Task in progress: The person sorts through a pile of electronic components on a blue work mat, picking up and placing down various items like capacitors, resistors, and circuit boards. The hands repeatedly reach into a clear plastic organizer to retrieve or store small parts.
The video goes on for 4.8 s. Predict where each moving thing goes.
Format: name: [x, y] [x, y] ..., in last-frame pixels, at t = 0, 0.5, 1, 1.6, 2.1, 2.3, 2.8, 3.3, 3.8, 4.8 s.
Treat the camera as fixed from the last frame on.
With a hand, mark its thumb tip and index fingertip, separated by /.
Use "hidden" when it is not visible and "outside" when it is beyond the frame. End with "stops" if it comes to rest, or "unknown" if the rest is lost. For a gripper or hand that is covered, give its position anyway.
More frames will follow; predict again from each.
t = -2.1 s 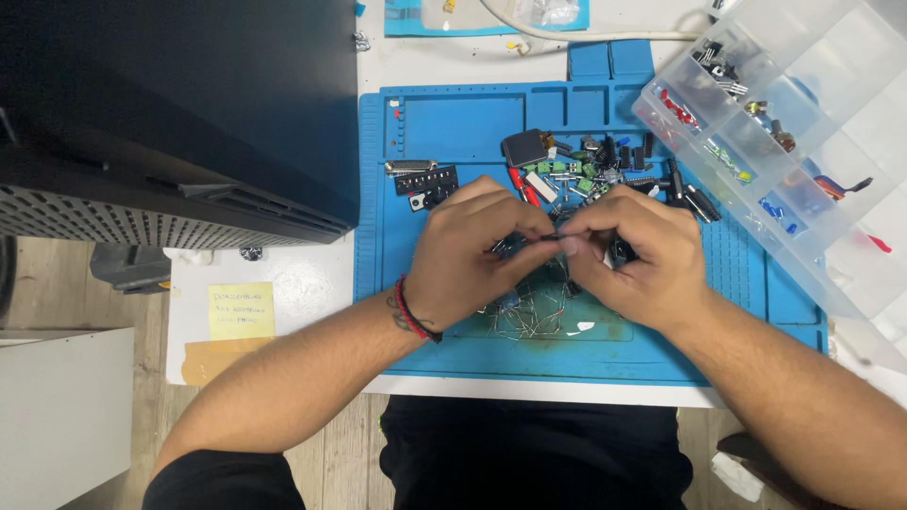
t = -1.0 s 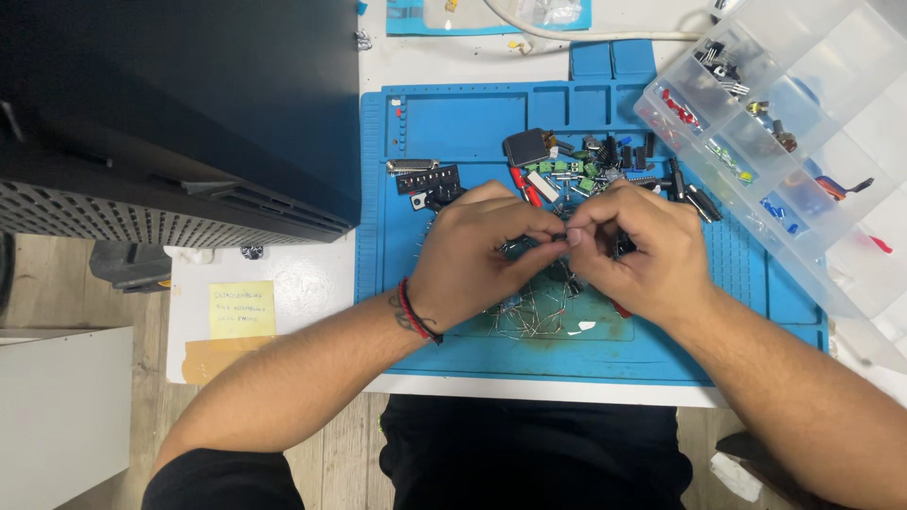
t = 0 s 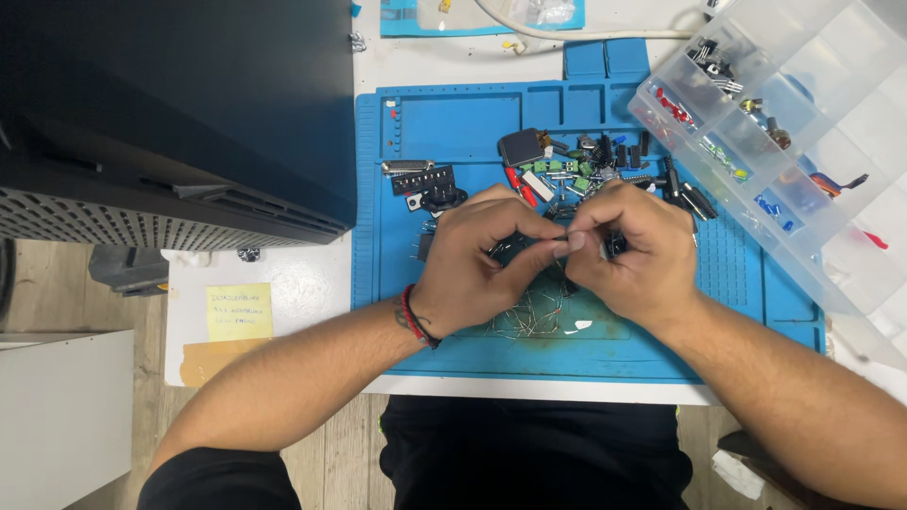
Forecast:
left hand: [562, 243]/[564, 235] [566, 245]/[565, 227] [559, 240]/[563, 220] [552, 234]/[562, 224] [550, 223]/[566, 179] [557, 230]/[558, 195] [537, 213]/[553, 185] [503, 204]/[529, 204] [505, 213]/[513, 222] [556, 229]/[557, 215]
right hand: [563, 224]/[578, 236] [567, 223]/[575, 221] [570, 227]/[571, 222] [563, 226]/[572, 219] [621, 175]/[625, 187] [764, 99]/[763, 109] [800, 78]/[804, 65] [666, 152]/[658, 146] [652, 157]/[643, 160] [574, 230]/[574, 217]

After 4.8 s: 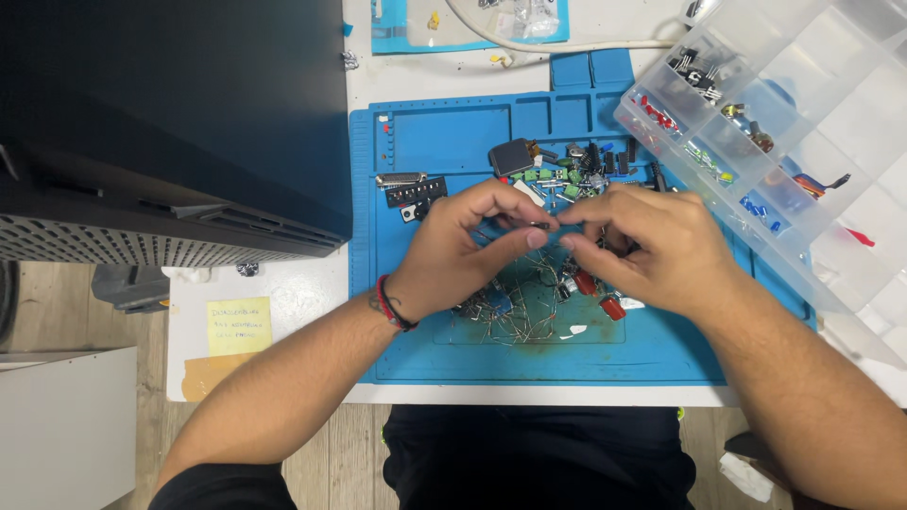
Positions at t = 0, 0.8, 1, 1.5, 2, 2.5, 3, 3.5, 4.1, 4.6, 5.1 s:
small black component with wire leads: [543, 225] [557, 236] [557, 240] [554, 244] [550, 247] [552, 252] [555, 256] [546, 244] [541, 242] [552, 231] [554, 227]
left hand: [544, 236]/[545, 222] [549, 249]/[561, 235] [548, 249]/[560, 236] [546, 254]/[554, 241] [546, 252]/[545, 248] [553, 253]/[553, 253] [555, 260]/[554, 259] [549, 246]/[548, 235] [542, 241]/[540, 234] [546, 239]/[553, 222] [547, 240]/[552, 220]
right hand: [564, 236]/[563, 224] [572, 232]/[570, 231] [569, 236]/[569, 236] [564, 240]/[570, 240] [558, 235]/[564, 246] [552, 241]/[562, 253] [551, 249]/[563, 257] [553, 248]/[561, 246] [550, 241]/[554, 238] [558, 227]/[560, 217] [560, 223]/[562, 217]

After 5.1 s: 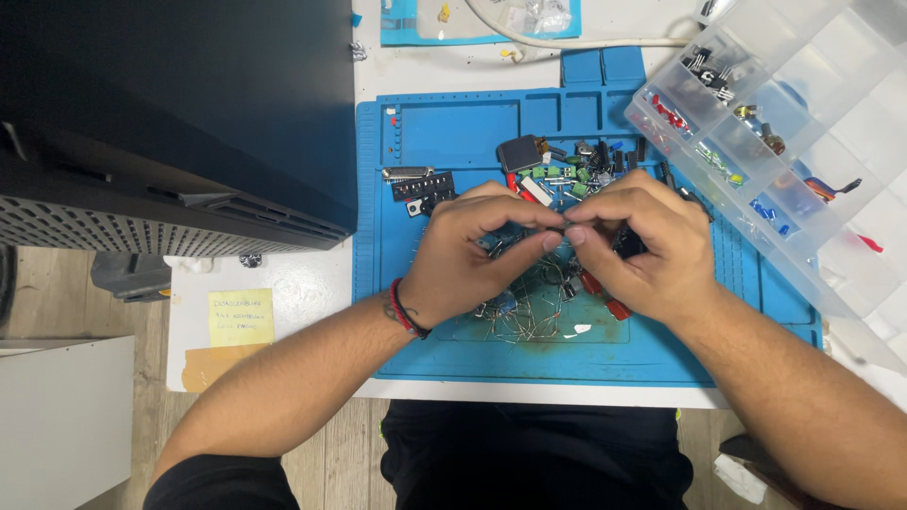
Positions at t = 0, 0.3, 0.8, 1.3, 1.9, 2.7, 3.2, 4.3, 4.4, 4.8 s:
small black component with wire leads: [564, 225] [563, 235] [558, 238] [562, 242] [561, 233] [562, 231] [557, 240] [557, 255] [559, 255] hidden
left hand: [557, 238]/[563, 218] [555, 245]/[561, 229] [550, 247]/[553, 235] [559, 249]/[555, 242] [562, 248]/[553, 235] [560, 243]/[559, 223] [551, 238]/[555, 228] [557, 251]/[558, 246] [556, 252]/[561, 245] [561, 254]/[564, 251]
right hand: [571, 221]/[573, 215] [566, 226]/[571, 230] [562, 227]/[569, 236] [563, 228]/[571, 240] [570, 225]/[569, 232] [571, 231]/[568, 214] [558, 239]/[565, 232] [550, 258]/[565, 249] [551, 256]/[564, 252] [557, 252]/[560, 266]

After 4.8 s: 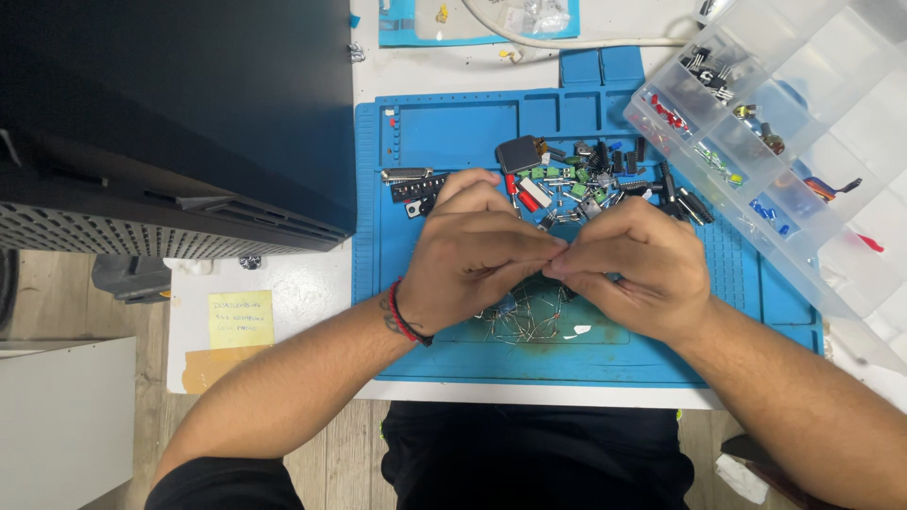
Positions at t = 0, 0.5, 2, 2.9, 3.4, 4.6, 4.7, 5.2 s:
left hand: [559, 255]/[562, 251] [561, 259]/[565, 256] [567, 267]/[571, 264] [566, 267]/[568, 269] stops
right hand: [555, 253]/[558, 267] [551, 261]/[561, 256] [553, 275]/[568, 279] stops

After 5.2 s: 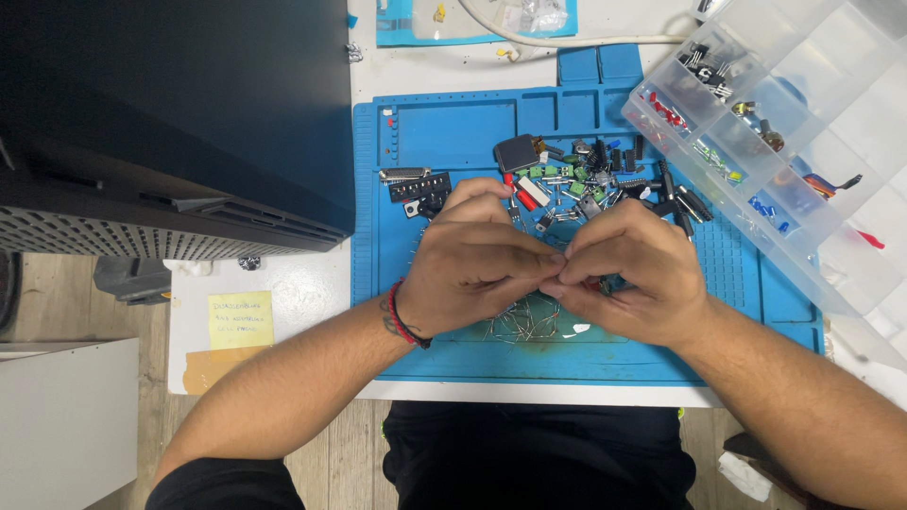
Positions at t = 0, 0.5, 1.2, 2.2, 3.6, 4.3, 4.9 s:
tiny dark and silver electronic component: hidden hidden hidden hidden [550, 239] [558, 241] [562, 223]
left hand: [561, 267]/[562, 269] [557, 247]/[562, 237] [539, 231]/[550, 225] [496, 206]/[501, 217] [544, 232]/[559, 217] [532, 240]/[559, 237] [542, 231]/[564, 214]
right hand: [549, 278]/[562, 280] [577, 237]/[588, 240] [819, 80]/[832, 40] [635, 165]/[621, 167] [559, 250]/[563, 228] [548, 257]/[559, 232] [564, 231]/[569, 217]

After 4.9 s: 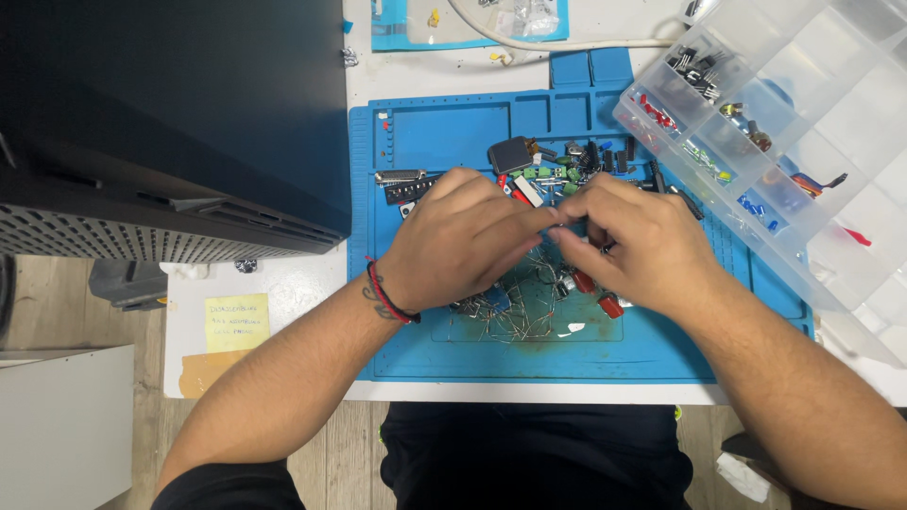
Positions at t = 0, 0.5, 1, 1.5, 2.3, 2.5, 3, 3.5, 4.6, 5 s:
left hand: [535, 231]/[557, 213] [539, 236]/[541, 231] [538, 238]/[542, 233] [535, 230]/[538, 228] [471, 160]/[457, 113] [440, 141]/[376, 67] [465, 230]/[526, 162] [503, 287]/[468, 293] [482, 236]/[479, 181] [501, 236]/[484, 195]
right hand: [557, 231]/[562, 217] [670, 161]/[685, 169] outside [814, 124]/[806, 118] [611, 185]/[673, 218] [680, 176]/[717, 245] [568, 237]/[636, 124] [598, 255]/[627, 163] [560, 239]/[567, 189] [553, 249]/[561, 185]

